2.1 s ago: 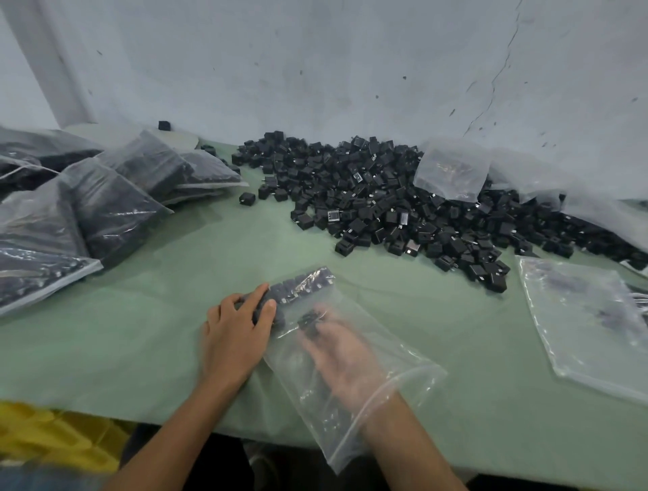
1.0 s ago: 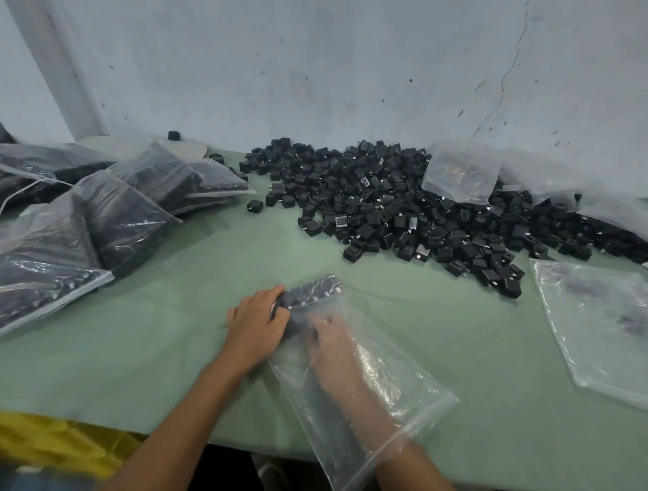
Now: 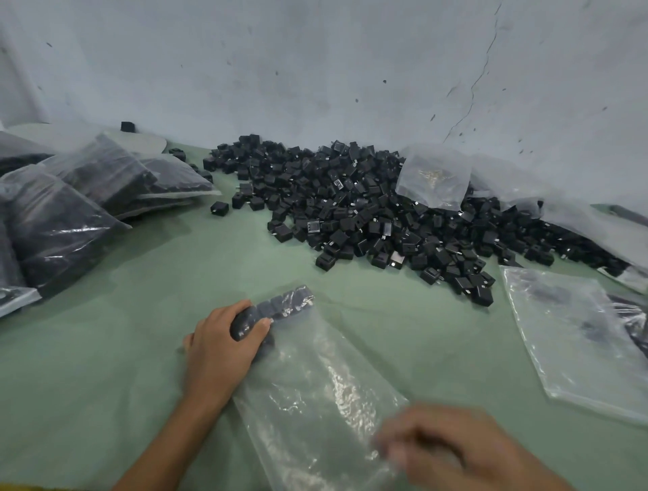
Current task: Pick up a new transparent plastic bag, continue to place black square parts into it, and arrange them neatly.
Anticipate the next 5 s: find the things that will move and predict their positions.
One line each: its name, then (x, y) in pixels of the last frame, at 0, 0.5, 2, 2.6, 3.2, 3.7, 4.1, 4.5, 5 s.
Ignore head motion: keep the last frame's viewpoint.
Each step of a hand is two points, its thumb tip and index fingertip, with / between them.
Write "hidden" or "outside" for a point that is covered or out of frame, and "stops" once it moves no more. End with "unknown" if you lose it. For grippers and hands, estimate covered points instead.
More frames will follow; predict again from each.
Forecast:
black square part: (325, 261) (327, 263) (298, 338) (277, 335) (278, 336) hidden hidden hidden hidden
black square part: (464, 284) (464, 284) (464, 284) (464, 284) (464, 284) (464, 284) (460, 283) (455, 289) (454, 486)
left hand: (264, 319)/(251, 303) (266, 320)/(250, 302) (262, 318)/(251, 304) (260, 316)/(252, 297) (281, 309)/(263, 302) (280, 310)/(262, 300) (278, 311)/(263, 301) stops
right hand: (383, 426)/(364, 408) (321, 271)/(327, 256) (305, 342)/(294, 336) (283, 342)/(274, 322) (304, 365)/(299, 342) (465, 319)/(457, 309) (444, 291)/(462, 283) (462, 285)/(450, 278) outside/(429, 479)

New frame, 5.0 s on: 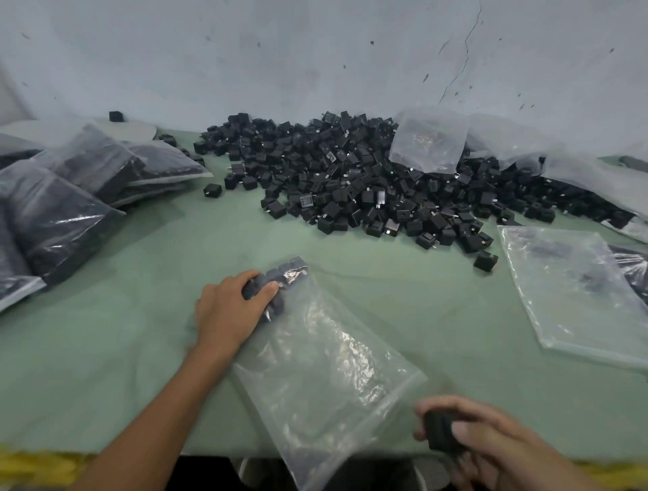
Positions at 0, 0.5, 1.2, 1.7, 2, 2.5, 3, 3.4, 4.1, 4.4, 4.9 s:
transparent zip bag: (314, 364) (310, 360) (310, 361) (314, 361) (313, 360) (312, 360) (306, 332) (297, 308) (312, 334) (311, 330) (306, 317)
black square part: (441, 429) (294, 321) (300, 304) (295, 305) (293, 305) hidden hidden hidden hidden hidden hidden
handful of black square parts: hidden hidden hidden hidden hidden (344, 215) (344, 215) (334, 219) (396, 282) (405, 279) (405, 279)
handful of black square parts: hidden hidden hidden hidden hidden hidden hidden hidden (428, 206) (428, 206) (403, 225)
left hand: (273, 281)/(262, 277) (273, 281)/(261, 275) (273, 281)/(261, 273) (272, 280)/(272, 273) (288, 276)/(276, 273) (288, 275)/(271, 283) (288, 276)/(273, 278) (287, 273)/(272, 255) (287, 275)/(274, 280) (287, 277)/(275, 279) (287, 275)/(275, 264)
right hand: (454, 453)/(420, 426) (297, 318)/(288, 314) (288, 310)/(287, 295) (298, 309)/(283, 290) (296, 307)/(289, 291) (411, 407)/(398, 409) (334, 203)/(342, 177) (297, 210)/(306, 185) (367, 264)/(375, 250) (376, 209)/(387, 201) (370, 207)/(390, 194)

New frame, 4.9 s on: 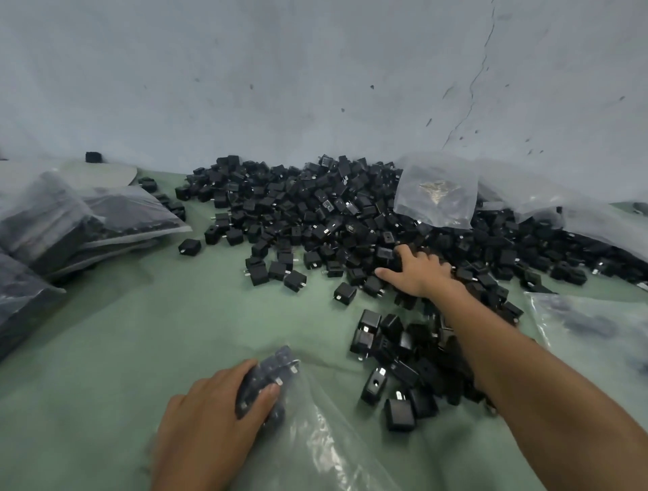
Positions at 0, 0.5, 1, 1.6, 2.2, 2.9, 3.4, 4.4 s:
transparent zip bag: (296, 442) (304, 484) outside outside outside (304, 487) outside outside
handful of black square parts: (415, 292) (443, 336) (452, 332) stops
black square part: hidden (414, 296) outside outside (292, 414) (289, 395) hidden hidden
black square part: (399, 413) (399, 413) (399, 413) (399, 413) (399, 413) (399, 413) (399, 413) (440, 419)
left hand: (272, 380)/(257, 357) (271, 382)/(251, 383) (272, 380)/(256, 381) (273, 381)/(255, 376) (271, 381)/(255, 377) (269, 377)/(261, 367) (292, 373)/(271, 360) (292, 371)/(271, 355)
right hand: (375, 269)/(398, 251) (407, 302)/(407, 297) outside outside (292, 431)/(289, 412) (301, 409)/(293, 397) (298, 454)/(277, 434) (440, 423)/(435, 408)

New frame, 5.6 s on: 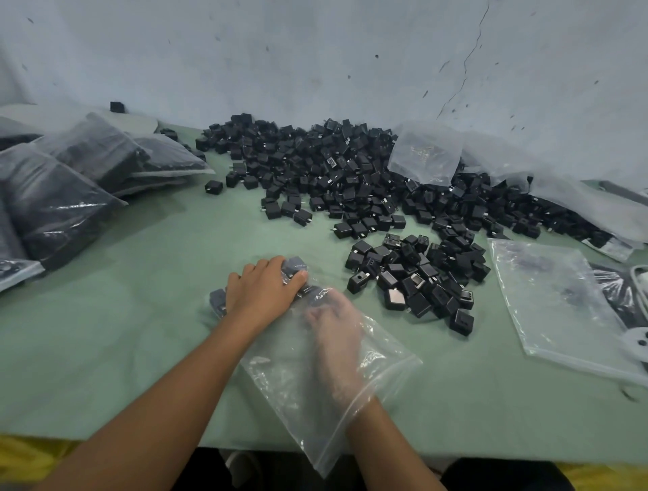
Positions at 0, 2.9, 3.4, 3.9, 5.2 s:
transparent zip bag: (309, 354) (305, 349) (301, 348) (286, 322) (287, 321)
left hand: (302, 270)/(284, 265) (401, 351)/(408, 352) (405, 365)/(404, 360) (335, 385)/(337, 336) (322, 416)/(302, 412)

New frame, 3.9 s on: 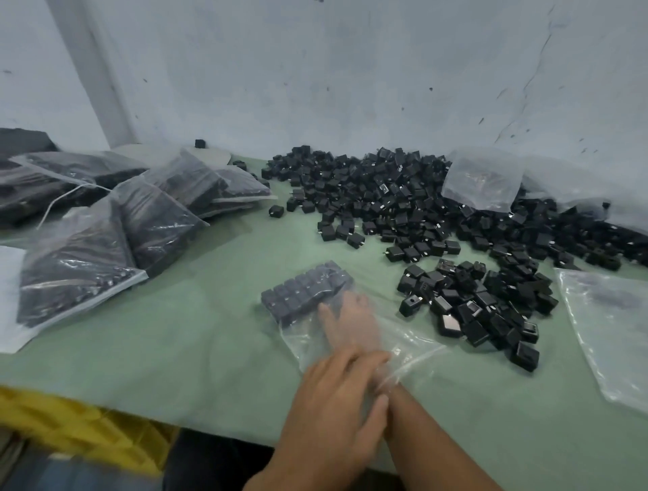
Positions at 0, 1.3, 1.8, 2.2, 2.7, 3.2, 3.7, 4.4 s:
black square part: (410, 305) (410, 305) (409, 306) (449, 393) (327, 348) (291, 322) (290, 324) (287, 331)
left hand: (391, 401)/(393, 354) (375, 433)/(355, 425) (367, 430)/(349, 429) (361, 406)/(350, 415) (369, 405)/(362, 392) (375, 397)/(369, 391) (307, 364)/(313, 359) (269, 352)/(282, 325)
right hand: (328, 305)/(339, 305) (408, 440)/(387, 424) (410, 310)/(397, 293) (453, 396)/(442, 380) (336, 360)/(324, 355) (303, 330)/(297, 316) (295, 326)/(291, 320) (296, 326)/(288, 333)

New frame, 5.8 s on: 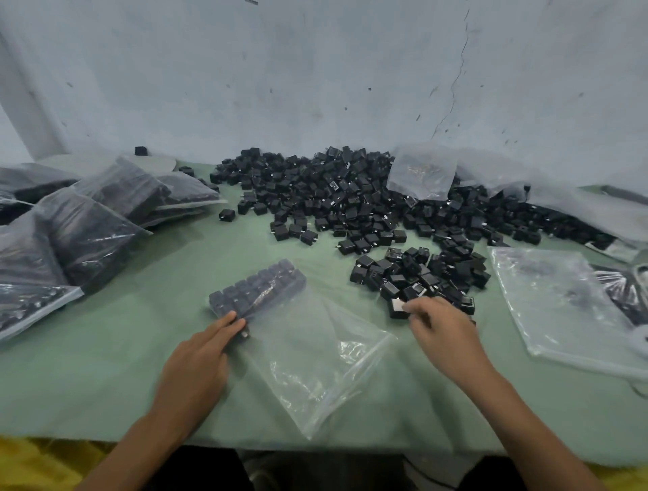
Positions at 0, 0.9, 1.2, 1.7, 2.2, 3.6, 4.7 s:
black square part: (399, 308) (385, 402) (309, 333) (264, 315) (264, 322) hidden hidden
left hand: (217, 361)/(240, 327) (219, 359)/(240, 324) (221, 359)/(242, 324) (221, 359)/(241, 324) (223, 360)/(242, 324) (226, 362)/(251, 317) (227, 361)/(253, 314)
right hand: (413, 318)/(401, 310) (388, 409)/(375, 377) (311, 336)/(302, 330) (271, 318)/(271, 299) (265, 327)/(259, 322) (402, 364)/(381, 369) (300, 323)/(289, 319)

